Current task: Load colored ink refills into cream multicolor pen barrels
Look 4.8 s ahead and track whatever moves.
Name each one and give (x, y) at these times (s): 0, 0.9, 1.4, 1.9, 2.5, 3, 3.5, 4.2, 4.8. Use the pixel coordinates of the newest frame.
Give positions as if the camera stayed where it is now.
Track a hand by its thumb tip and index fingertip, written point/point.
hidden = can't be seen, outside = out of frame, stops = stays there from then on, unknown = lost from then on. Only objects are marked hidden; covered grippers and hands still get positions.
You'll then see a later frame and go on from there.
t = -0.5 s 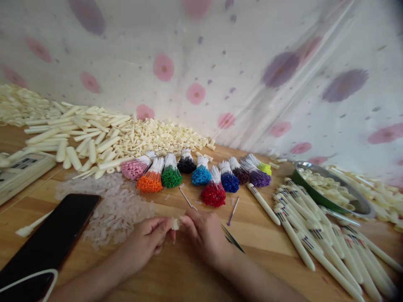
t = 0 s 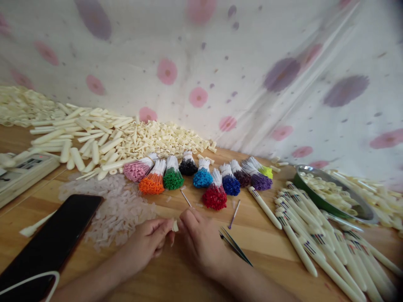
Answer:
cream tapered pen spindle: (174, 226) (175, 229) (181, 229) (180, 225) (163, 286) stops
cream tapered pen spindle: hidden hidden hidden hidden hidden (138, 140) (147, 168) (165, 224) (166, 223)
left hand: (178, 219)/(171, 241) (180, 219)/(170, 238) (184, 218)/(172, 238) (182, 217)/(175, 239) (147, 154)/(147, 151) (143, 144)/(143, 142) unknown
right hand: (180, 222)/(179, 233) (179, 222)/(180, 231) (186, 224)/(188, 234) (184, 217)/(188, 233) (187, 218)/(189, 221) (169, 199)/(169, 198) (175, 203)/(173, 199) (177, 211)/(181, 211) (172, 214)/(176, 219)

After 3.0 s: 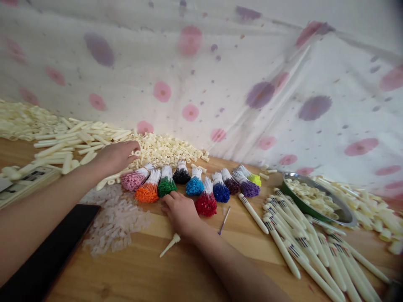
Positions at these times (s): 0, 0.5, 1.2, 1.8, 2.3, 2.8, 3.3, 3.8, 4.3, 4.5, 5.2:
cream tapered pen spindle: (136, 153) (144, 180) (159, 231) (159, 230) (160, 234) (164, 225) (160, 232) (161, 228) (163, 233) stops
right hand: (164, 207)/(164, 206) (169, 211)/(167, 207) (169, 216)/(173, 218) (165, 220)/(169, 225) (166, 226)/(169, 236) (171, 216)/(173, 226) (169, 225)/(169, 234) (171, 219)/(170, 232) (168, 224)/(171, 233) (168, 225)/(169, 231) (170, 221)/(173, 235)

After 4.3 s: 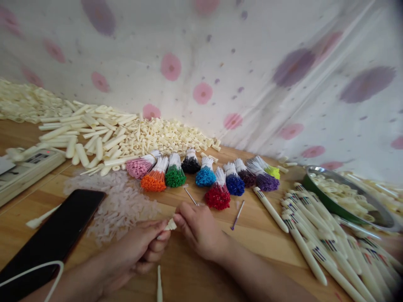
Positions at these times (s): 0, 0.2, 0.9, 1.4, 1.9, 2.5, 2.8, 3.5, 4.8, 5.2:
cream tapered pen spindle: (170, 225) (171, 224) (171, 225) (168, 228) (174, 221) (185, 229) stops
cream tapered pen spindle: hidden hidden hidden hidden hidden hidden hidden (160, 177) (185, 229) (183, 228)
left hand: (176, 218)/(160, 238) (175, 220)/(159, 238) (175, 220)/(159, 239) (172, 222)/(155, 241) (171, 220)/(167, 239) (143, 145)/(141, 150) unknown
right hand: (175, 216)/(179, 225) (176, 217)/(177, 223) (177, 213)/(181, 227) (175, 224)/(176, 232) (177, 212)/(181, 225) (192, 211)/(196, 217) (194, 203)/(193, 205) (183, 185)/(185, 181) (189, 216)/(193, 231) (186, 221)/(191, 233)

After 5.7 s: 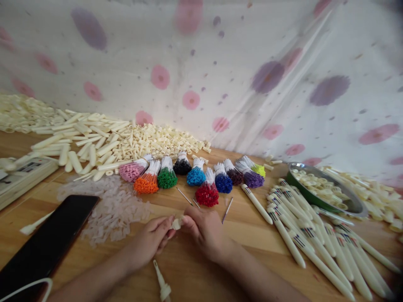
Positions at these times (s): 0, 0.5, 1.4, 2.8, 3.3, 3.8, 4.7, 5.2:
cream tapered pen spindle: (176, 224) (176, 225) (174, 224) (171, 216) stops
cream tapered pen spindle: hidden hidden hidden hidden (137, 205) (151, 226) (169, 224) (172, 225)
right hand: (181, 215)/(184, 226) (178, 217)/(182, 227) (177, 219)/(181, 229) (213, 183)/(215, 193) (155, 213)/(156, 208) (170, 202)/(166, 202) (179, 219)/(178, 227) (181, 214)/(181, 228)

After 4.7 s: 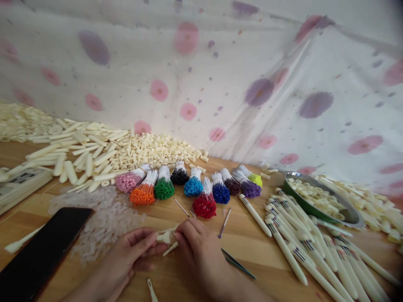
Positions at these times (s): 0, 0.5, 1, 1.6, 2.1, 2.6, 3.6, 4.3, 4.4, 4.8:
left hand: (163, 233)/(159, 236) (169, 241)/(164, 245) unknown
right hand: (176, 233)/(175, 241) (178, 226)/(178, 242) (174, 234)/(177, 249) (174, 234)/(175, 246) (174, 231)/(175, 251) (170, 242)/(173, 252) (172, 243)/(171, 247) (169, 228)/(174, 244) (169, 230)/(174, 244) (170, 226)/(172, 244)

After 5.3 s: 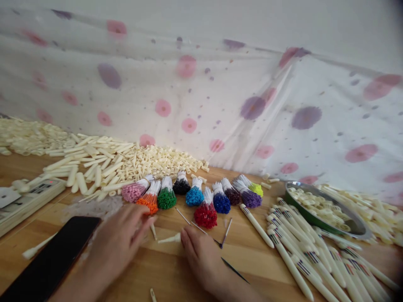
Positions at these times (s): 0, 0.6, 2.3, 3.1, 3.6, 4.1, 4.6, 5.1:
cream pen barrel: hidden (112, 176) (152, 242) (166, 259) (172, 259) (177, 277) (173, 279) (178, 271)
cream slotted pen top: hidden hidden (164, 161) (187, 253) (189, 250) (197, 252) (195, 254) (192, 257)
left hand: (152, 217)/(150, 216) (114, 175)/(109, 176) (150, 247)/(158, 233) (162, 267)/(178, 253) (167, 266)/(178, 252) (179, 263)/(182, 298) (176, 265)/(174, 298) (184, 263)/(182, 287)
right hand: (181, 231)/(181, 247) (186, 230)/(187, 240) (162, 167)/(160, 162) (186, 259)/(178, 251) (185, 252)/(186, 259) (187, 249)/(194, 263) (190, 263)/(188, 260) (186, 245)/(197, 263)

